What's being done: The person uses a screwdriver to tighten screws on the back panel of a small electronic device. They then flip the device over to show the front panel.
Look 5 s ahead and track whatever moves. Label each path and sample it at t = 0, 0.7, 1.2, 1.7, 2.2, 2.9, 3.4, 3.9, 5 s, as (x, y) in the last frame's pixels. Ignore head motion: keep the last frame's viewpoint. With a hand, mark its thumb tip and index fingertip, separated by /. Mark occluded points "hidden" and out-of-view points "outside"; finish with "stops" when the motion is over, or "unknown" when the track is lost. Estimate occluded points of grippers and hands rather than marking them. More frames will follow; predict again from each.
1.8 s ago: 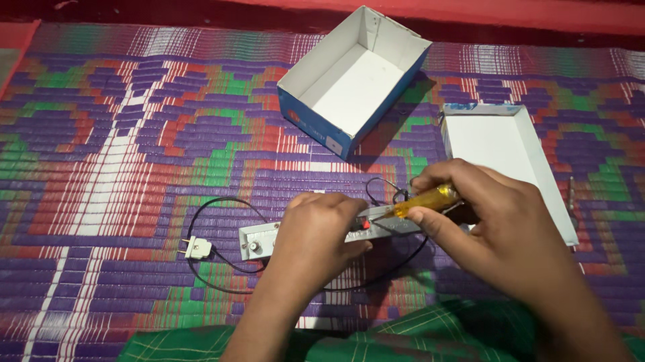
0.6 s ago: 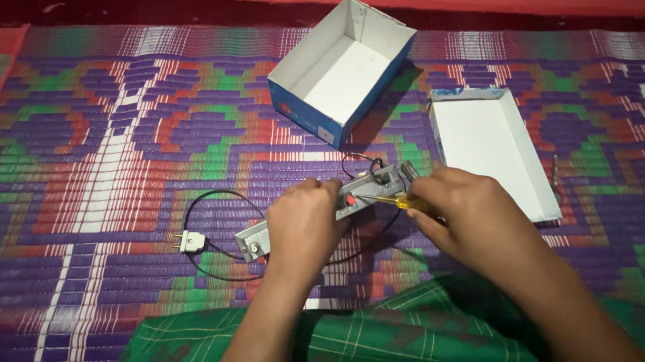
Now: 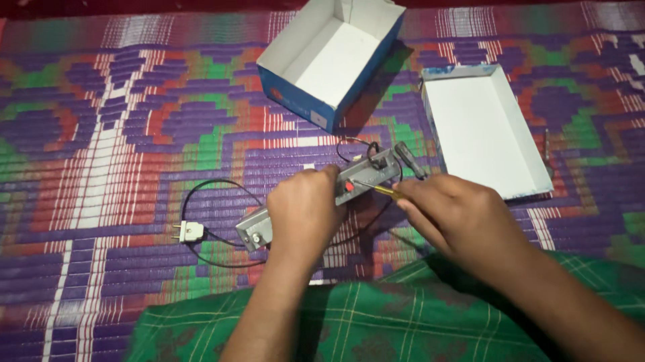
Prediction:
yellow-handled screwdriver: (393, 193) (375, 183) (374, 183) (383, 177) (384, 187) (377, 189) (377, 185) (369, 187) (363, 192)
right hand: (403, 208)/(400, 191) (401, 202)/(384, 184) (393, 195)/(393, 185) (384, 170)/(392, 193) (411, 207)/(394, 183) (416, 207)/(382, 184) (416, 204)/(382, 184) (413, 202)/(378, 180) (398, 209)/(391, 200)

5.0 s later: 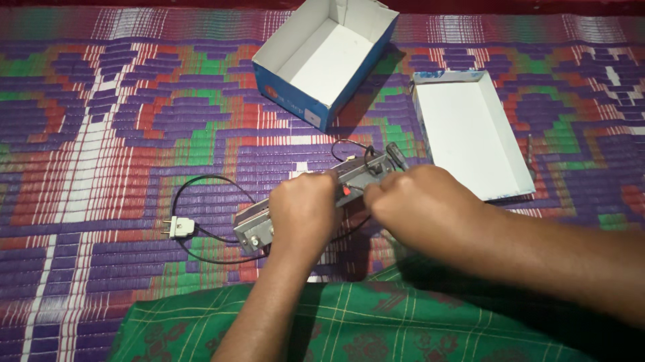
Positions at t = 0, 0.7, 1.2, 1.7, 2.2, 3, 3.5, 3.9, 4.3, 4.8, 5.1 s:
yellow-handled screwdriver: (361, 190) (365, 190) (370, 193) (365, 192) (374, 195) (390, 196) (372, 186) (370, 186) (368, 186) (364, 191) (366, 195)
right hand: (395, 207)/(387, 198) (391, 201)/(383, 195) (406, 218)/(377, 186) (398, 204)/(382, 186) (377, 199)/(374, 189) (395, 192)/(385, 193) (404, 195)/(375, 180) (405, 194)/(375, 180) (404, 189)/(370, 173) (400, 204)/(373, 177) (386, 216)/(376, 203)

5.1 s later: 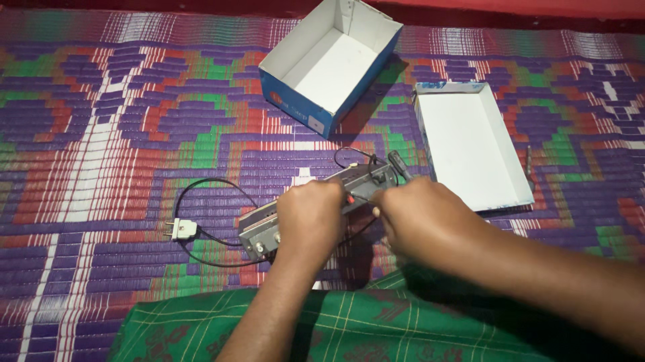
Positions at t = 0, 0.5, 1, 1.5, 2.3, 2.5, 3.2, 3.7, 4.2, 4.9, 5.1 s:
yellow-handled screwdriver: (370, 202) (376, 208) (375, 226) (400, 199) (371, 196) (368, 195) (370, 201) (377, 208) (378, 214) (391, 211) (396, 200)
left hand: (345, 205)/(332, 199) (345, 205)/(336, 197) (336, 203)/(333, 199) (332, 204)/(334, 197) (343, 207)/(332, 200) (338, 208)/(332, 200) (343, 204)/(334, 201) (342, 204)/(331, 197) (337, 204)/(332, 193) stops
right hand: (390, 223)/(379, 210) (387, 213)/(377, 223) (382, 220)/(360, 224) (404, 215)/(392, 185) (403, 203)/(373, 187) (400, 208)/(377, 186) (378, 207)/(375, 204) (383, 206)/(369, 214) (384, 210)/(363, 214) (389, 227)/(384, 194) (392, 214)/(398, 187)

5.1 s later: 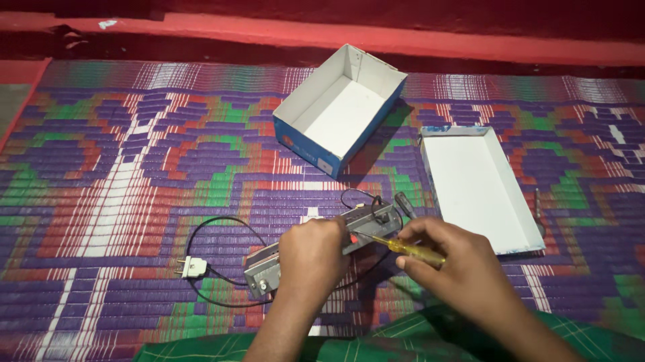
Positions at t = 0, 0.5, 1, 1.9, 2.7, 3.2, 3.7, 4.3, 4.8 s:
yellow-handled screwdriver: (402, 248) (413, 220) (414, 208) (394, 218) (388, 206) (377, 210) (377, 211) (386, 206) (388, 203)
left hand: (339, 249)/(338, 237) (354, 254)/(348, 228) (350, 252)/(350, 226) (350, 250)/(334, 220) (348, 248)/(336, 219) stops
right hand: (398, 263)/(405, 234) (423, 218)/(438, 202) (449, 197)/(451, 180) (393, 220)/(417, 201) (403, 213)/(404, 188) (410, 207)/(383, 181) (401, 211)/(395, 195) (406, 198)/(410, 182) (406, 196)/(410, 177)

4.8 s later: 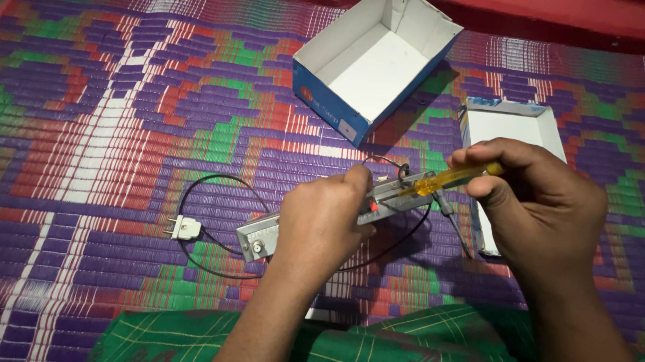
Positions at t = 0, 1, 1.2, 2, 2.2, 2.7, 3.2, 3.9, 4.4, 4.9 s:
yellow-handled screwdriver: (436, 183) (429, 185) (424, 186) (430, 189) (434, 189) (436, 200) (438, 190) (430, 192) (434, 188) (448, 180)
right hand: (466, 177)/(470, 154) (447, 178)/(464, 154) (466, 187)/(448, 149) (450, 180)/(471, 154) (457, 177)/(479, 162) (461, 175)/(504, 214) (456, 202)/(462, 166) (436, 192)/(464, 194) (459, 191)/(466, 159) (485, 162)/(495, 166)

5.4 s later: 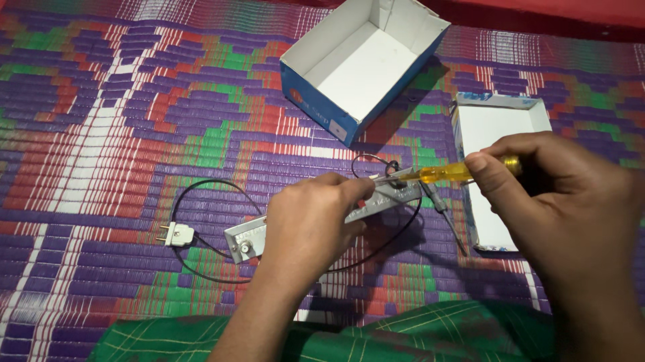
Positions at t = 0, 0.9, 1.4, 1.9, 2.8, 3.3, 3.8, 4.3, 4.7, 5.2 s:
grey electronic device with power cord: (360, 210) (362, 211) (368, 210) (374, 205) (362, 209) (362, 208) (357, 207) stops
yellow-handled screwdriver: (443, 173) (455, 165) (439, 172) (433, 171) (441, 170) (439, 172) (426, 177) (411, 188) stops
left hand: (357, 230)/(366, 193) (355, 224)/(364, 194) (355, 219)/(369, 192) (359, 223)/(363, 200) (363, 229)/(356, 195) (363, 230)/(353, 196) (366, 231)/(346, 187) stops
right hand: (478, 157)/(487, 153) (489, 163)/(530, 127) (468, 171)/(497, 145) (463, 170)/(487, 141) (472, 163)/(497, 135) (470, 163)/(496, 138) (455, 172)/(479, 143) (424, 189)/(450, 164) (453, 192)/(429, 153) (430, 197)/(455, 168)

